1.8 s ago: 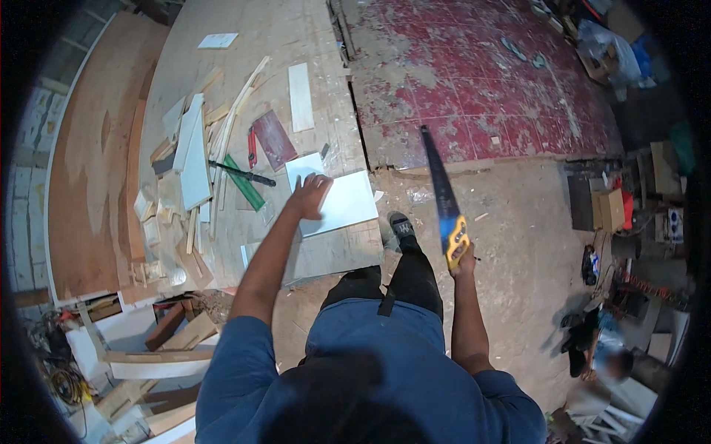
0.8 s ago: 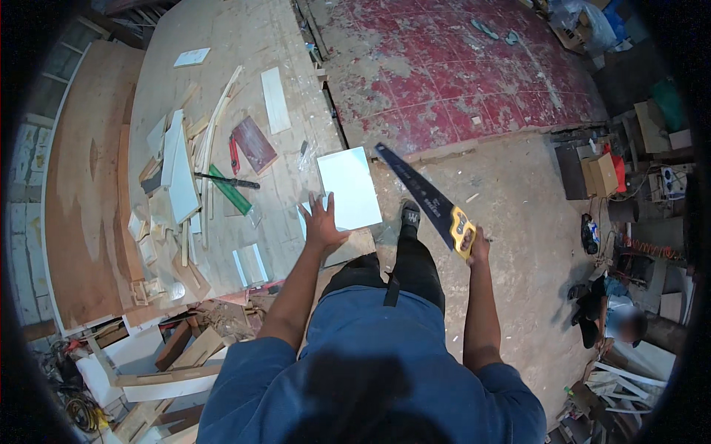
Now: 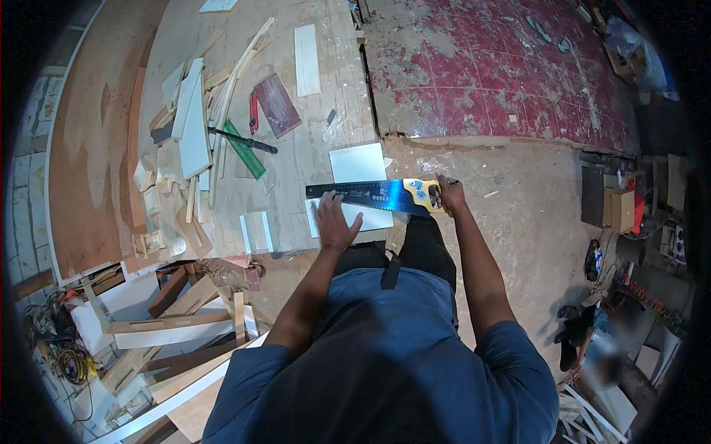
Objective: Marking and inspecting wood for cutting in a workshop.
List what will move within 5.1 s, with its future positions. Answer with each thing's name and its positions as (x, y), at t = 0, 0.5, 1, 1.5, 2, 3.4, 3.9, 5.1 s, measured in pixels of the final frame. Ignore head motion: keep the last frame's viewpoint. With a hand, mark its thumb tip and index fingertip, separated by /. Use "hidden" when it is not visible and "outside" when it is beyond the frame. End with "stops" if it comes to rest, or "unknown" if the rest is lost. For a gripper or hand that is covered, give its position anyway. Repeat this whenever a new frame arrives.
left hand: (362, 217)/(339, 193) (373, 208)/(358, 186) stops

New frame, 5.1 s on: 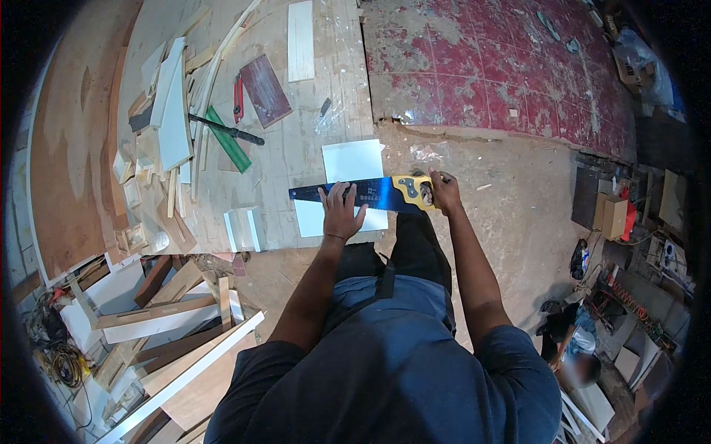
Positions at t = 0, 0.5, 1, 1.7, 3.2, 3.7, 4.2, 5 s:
black pen: (444, 179) (445, 180) (447, 180) (467, 181) (384, 171) (383, 172) (382, 174) (388, 165)
right hand: (430, 169)/(431, 182) (430, 169)/(431, 183) (431, 169)/(431, 182) (461, 164)/(454, 166) (376, 179)/(376, 174) (375, 180)/(373, 174) (375, 181)/(373, 175) (376, 169)/(377, 167)

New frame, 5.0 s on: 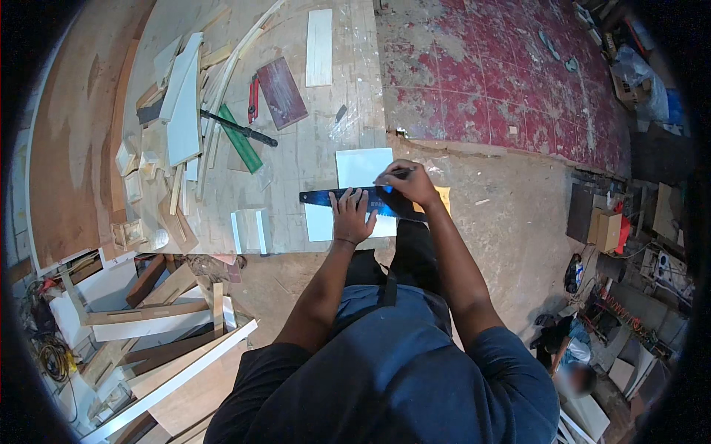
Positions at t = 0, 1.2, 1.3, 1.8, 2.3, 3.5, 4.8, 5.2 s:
hand saw with yellow handle: (377, 201) (296, 50) (282, 58) (288, 54) stops
green plastic ruler: (240, 139) (240, 139) (240, 139) (242, 138) (277, 174) (366, 192) stops
black pen: (398, 173) hidden hidden (261, 161) (333, 184) (389, 211) (379, 239) (379, 240)
left hand: (375, 212)/(364, 192) (368, 203)/(346, 177) (363, 206)/(340, 181) (365, 200)/(344, 178) (358, 204)/(342, 179) (371, 203)/(365, 167) (367, 162)/(367, 147) (366, 163)/(366, 148)
right hand: (386, 177)/(386, 176) (339, 55)/(344, 63) (312, 68)/(328, 68) (261, 165)/(265, 148) (322, 187)/(322, 179) (372, 226)/(375, 205) (371, 246)/(372, 216) (370, 246)/(371, 217)

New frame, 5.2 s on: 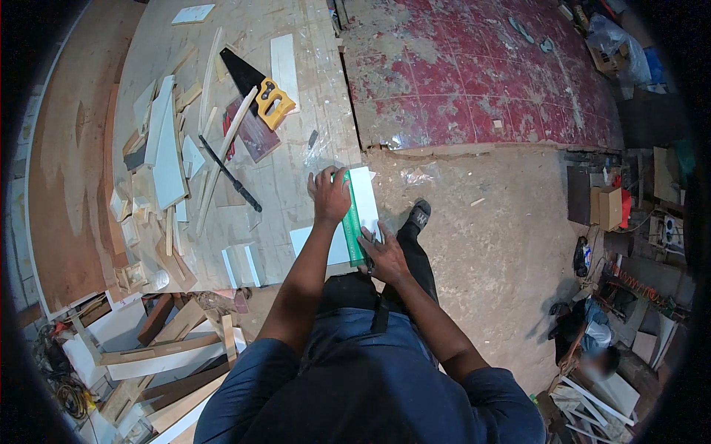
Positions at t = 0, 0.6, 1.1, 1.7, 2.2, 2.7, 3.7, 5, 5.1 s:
black pen: (370, 259) (370, 260) (369, 260) (368, 262) (368, 261) (368, 260) (375, 217) (367, 254) (367, 254)

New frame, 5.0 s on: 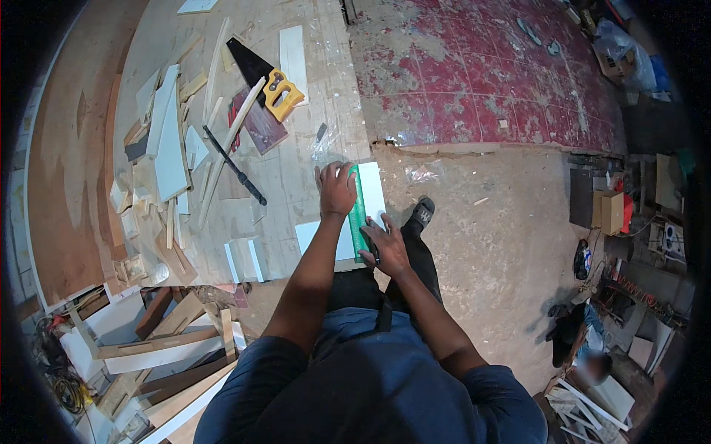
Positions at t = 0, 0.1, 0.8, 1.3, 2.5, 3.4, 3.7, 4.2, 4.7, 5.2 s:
black pen: (373, 251) (374, 251) (373, 250) (372, 250) (379, 251) (384, 213) (383, 213) (383, 214) (378, 186) (407, 192)
right hand: (364, 252)/(365, 227) (364, 252)/(364, 227) (362, 252)/(364, 227) (363, 252)/(365, 227) (366, 244)/(368, 225) (374, 212)/(376, 209) (375, 212)/(377, 209) (373, 213)/(375, 209) (367, 183)/(370, 179) (395, 179)/(393, 174)

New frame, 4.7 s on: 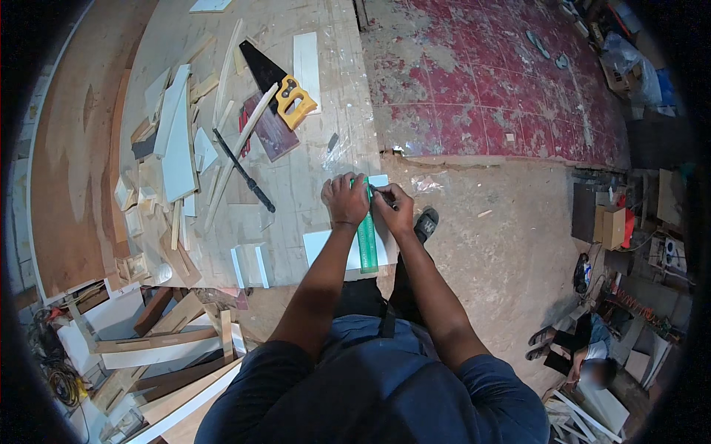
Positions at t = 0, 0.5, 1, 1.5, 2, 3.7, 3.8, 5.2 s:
green plastic ruler: (366, 225) (366, 225) (363, 229) (353, 237) (369, 222) (368, 221) (368, 221) (355, 227)
black pen: (387, 198) (415, 205) (408, 254) (408, 251) (426, 217) (426, 210) (426, 210) (413, 217)
left hand: (365, 187)/(361, 176) (365, 187)/(362, 176) (342, 193)/(336, 184) (308, 220)/(303, 218) (335, 230)/(321, 216) (371, 232)/(363, 215) (371, 232)/(363, 215) (369, 232)/(351, 218)
right hand: (376, 194)/(378, 191) (404, 192)/(402, 187) (392, 253)/(398, 243) (390, 253)/(396, 247) (409, 216)/(410, 214) (410, 210)/(411, 209) (410, 210)/(411, 209) (397, 218)/(398, 217)

